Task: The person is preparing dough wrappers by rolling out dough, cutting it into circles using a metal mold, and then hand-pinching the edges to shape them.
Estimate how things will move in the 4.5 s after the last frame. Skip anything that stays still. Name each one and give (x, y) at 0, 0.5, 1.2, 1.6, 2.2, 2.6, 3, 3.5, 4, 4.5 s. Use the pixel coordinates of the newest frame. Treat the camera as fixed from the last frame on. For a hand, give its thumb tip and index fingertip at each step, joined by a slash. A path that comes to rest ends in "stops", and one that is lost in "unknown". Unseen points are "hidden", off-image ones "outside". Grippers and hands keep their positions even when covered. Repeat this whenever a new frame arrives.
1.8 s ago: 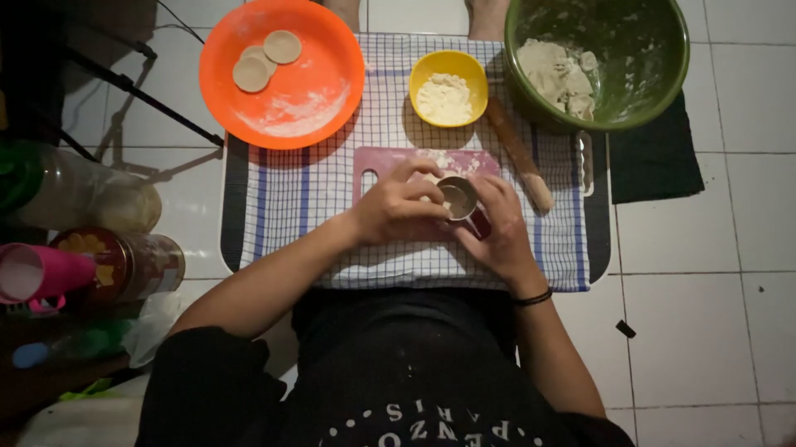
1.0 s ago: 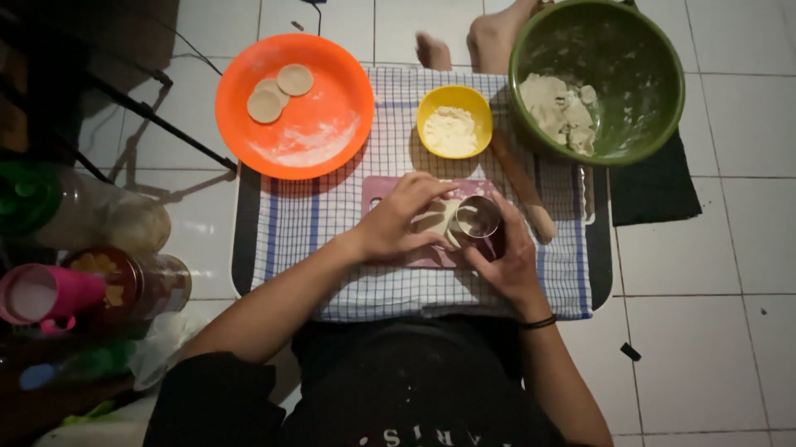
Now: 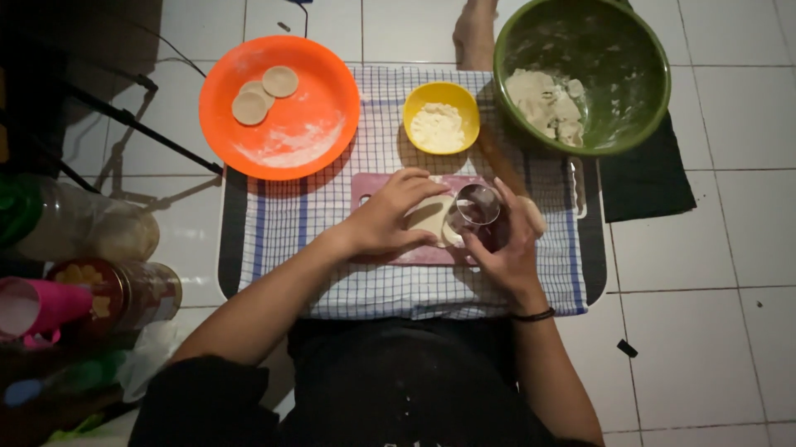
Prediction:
round metal cutter: (475, 207) (475, 206) (450, 218) stops
left hand: (437, 246)/(445, 191) (429, 254)/(442, 186) (416, 241)/(441, 179) (413, 239)/(441, 181) (424, 248)/(437, 189) (427, 228)/(436, 200) (425, 226)/(435, 199) (431, 228)/(432, 201) stops
right hand: (460, 235)/(499, 181) (458, 235)/(494, 179) (441, 246)/(464, 200) (437, 249)/(456, 201) (437, 242)/(456, 193) (445, 235)/(454, 199) stops

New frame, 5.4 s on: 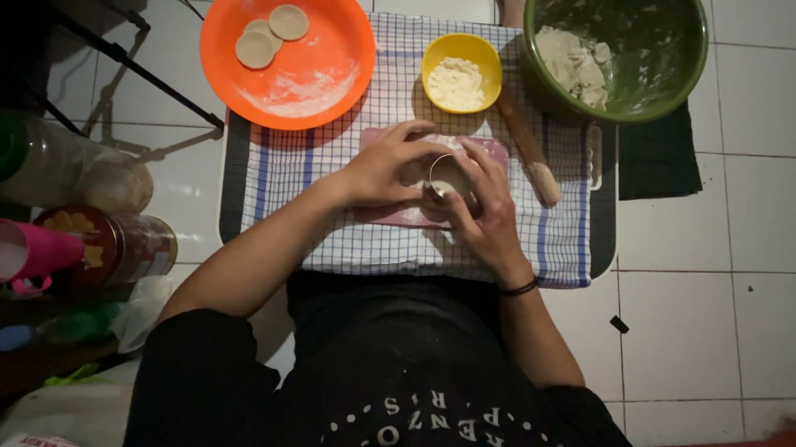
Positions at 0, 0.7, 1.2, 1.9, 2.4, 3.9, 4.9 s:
left hand: (423, 200)/(448, 151) (419, 196)/(442, 157) (416, 194)/(439, 156) (415, 192)/(441, 155) (418, 195)/(434, 156) stops
right hand: (442, 190)/(452, 152) (430, 170)/(439, 140) (420, 174)/(436, 142) (421, 166)/(444, 153) (419, 167)/(443, 153) (418, 166)/(438, 151) (416, 164)/(439, 148)

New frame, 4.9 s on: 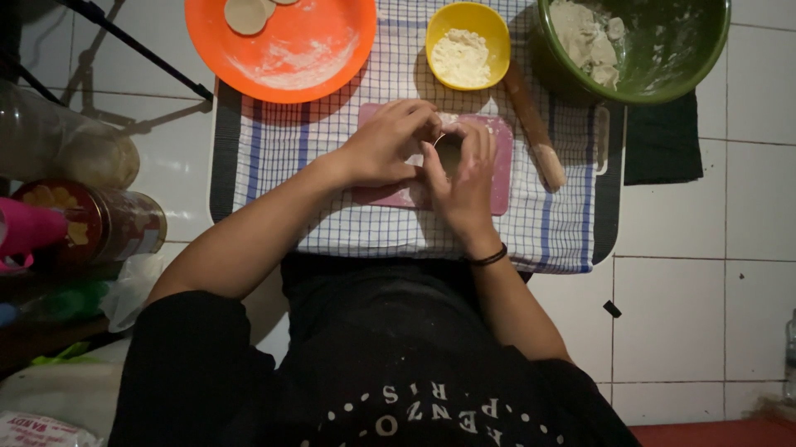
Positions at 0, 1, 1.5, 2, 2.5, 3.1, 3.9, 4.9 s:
round metal cutter: (449, 153) (454, 156) (454, 157) (455, 158) (454, 159) (455, 159) (463, 154) (420, 93)
left hand: (423, 173)/(431, 135) (421, 176)/(431, 133) (419, 176)/(431, 133) (419, 174)/(434, 132) (419, 176)/(437, 129) (421, 178)/(436, 129) (432, 188)/(451, 119) (411, 117)/(401, 99)
right hand: (418, 145)/(443, 128) (444, 178)/(478, 124) (437, 177)/(472, 124) (434, 181)/(472, 125) (434, 180)/(473, 122) (436, 187)/(499, 115) (446, 186)/(501, 118) (451, 173)/(487, 124)

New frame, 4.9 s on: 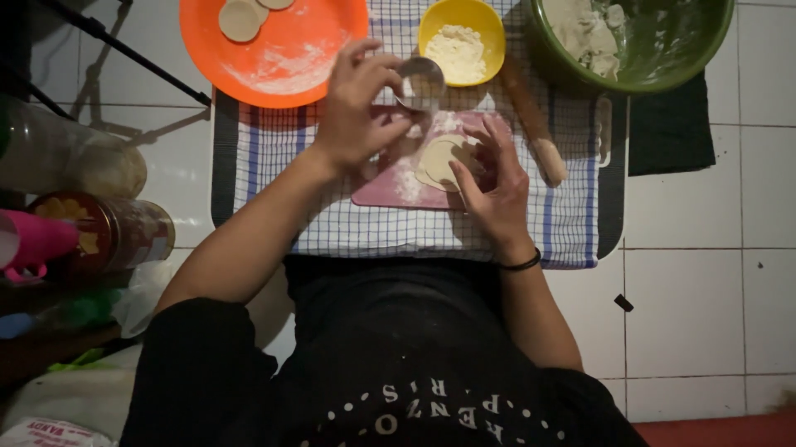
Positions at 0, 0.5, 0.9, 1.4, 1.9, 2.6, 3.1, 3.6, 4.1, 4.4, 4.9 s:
round metal cutter: (419, 86) (397, 66) (393, 60) stops
round dough wrapper: (445, 161) (445, 161) (445, 161) (451, 169) (451, 166) (456, 158) (452, 144) (447, 142) (437, 154) (402, 140) (243, 11)
dough scrap: (425, 176) (425, 176) (425, 176) (455, 190) (461, 187) (459, 180) (494, 157) (473, 155) (471, 153) stops
left hand: (411, 111)/(400, 92) (403, 97)/(382, 80) (441, 153)/(440, 133) (443, 170)/(437, 164) (436, 152)/(458, 143) (428, 165)/(437, 159) (425, 148)/(438, 138) (432, 148)/(438, 134) (431, 151)/(431, 135) (391, 144)/(387, 134) (223, 1)/(222, 5)
right hand: (452, 167)/(487, 115) (469, 155)/(483, 125) (464, 155)/(466, 124) (467, 156)/(480, 116) (479, 184)/(468, 144) (474, 207)/(476, 162) (508, 168)/(529, 147) (476, 149)/(485, 123) (446, 163)/(458, 152) (425, 150)/(426, 140) (282, 14)/outside

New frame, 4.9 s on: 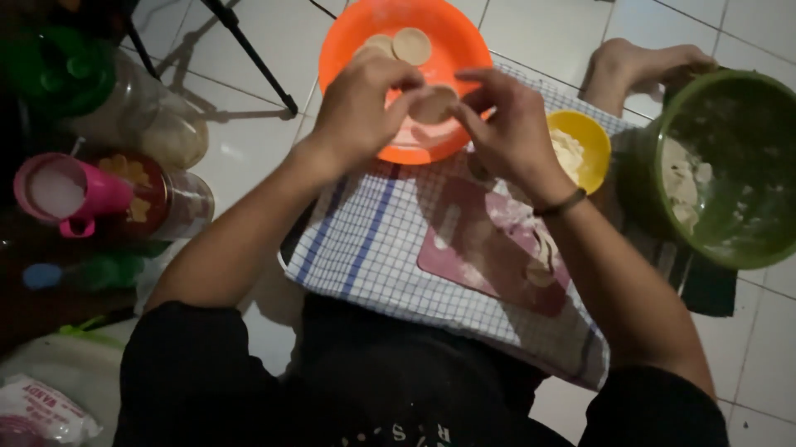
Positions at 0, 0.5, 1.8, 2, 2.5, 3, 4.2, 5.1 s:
round dough wrapper: (433, 106) (407, 63) (429, 77) stops
left hand: (419, 92)/(415, 92) (396, 47)/(389, 45) (533, 258)/(551, 241) (546, 280)/(568, 256) (557, 269)/(563, 259) (557, 274)/(555, 259) (543, 266)/(544, 257) (561, 261)/(571, 254)
right hand: (458, 113)/(459, 79) (429, 63)/(434, 53) (561, 301)/(589, 262) (551, 295)/(586, 262) (545, 286)/(566, 267) (559, 279)/(571, 280) (548, 276)/(562, 264) (552, 274)/(574, 267)

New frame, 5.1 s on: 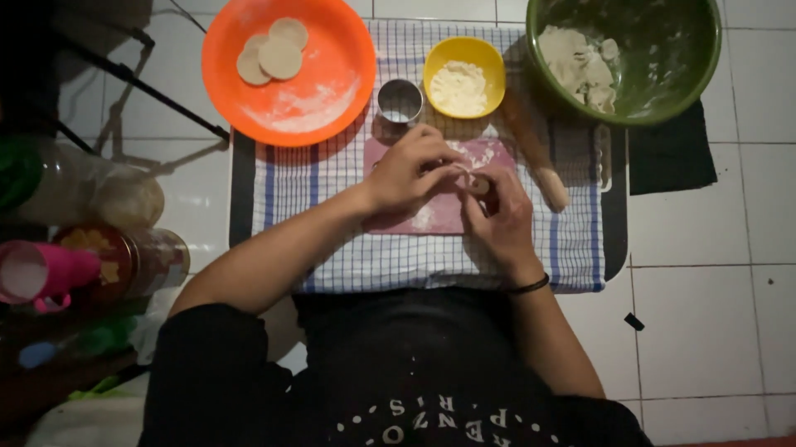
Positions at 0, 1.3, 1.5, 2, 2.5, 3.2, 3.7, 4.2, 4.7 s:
dough scrap: (476, 184) (462, 173) (460, 172) (466, 180) (468, 176) (462, 181) (466, 180) (474, 180) (474, 180)
left hand: (459, 175)/(464, 165) (462, 185)/(465, 170) (459, 191)/(463, 174) (462, 185)/(467, 172) (464, 180)/(464, 175) (461, 191)/(466, 173) (458, 188)/(461, 177) (463, 196)/(470, 185) (467, 195)/(477, 173)
right hand: (459, 190)/(471, 175) (473, 180)/(472, 175) (458, 193)/(467, 174) (466, 185)/(466, 179) (467, 182)/(474, 178) (458, 195)/(462, 178) (457, 189)/(464, 179) (472, 181)/(463, 190) (464, 185)/(466, 194)

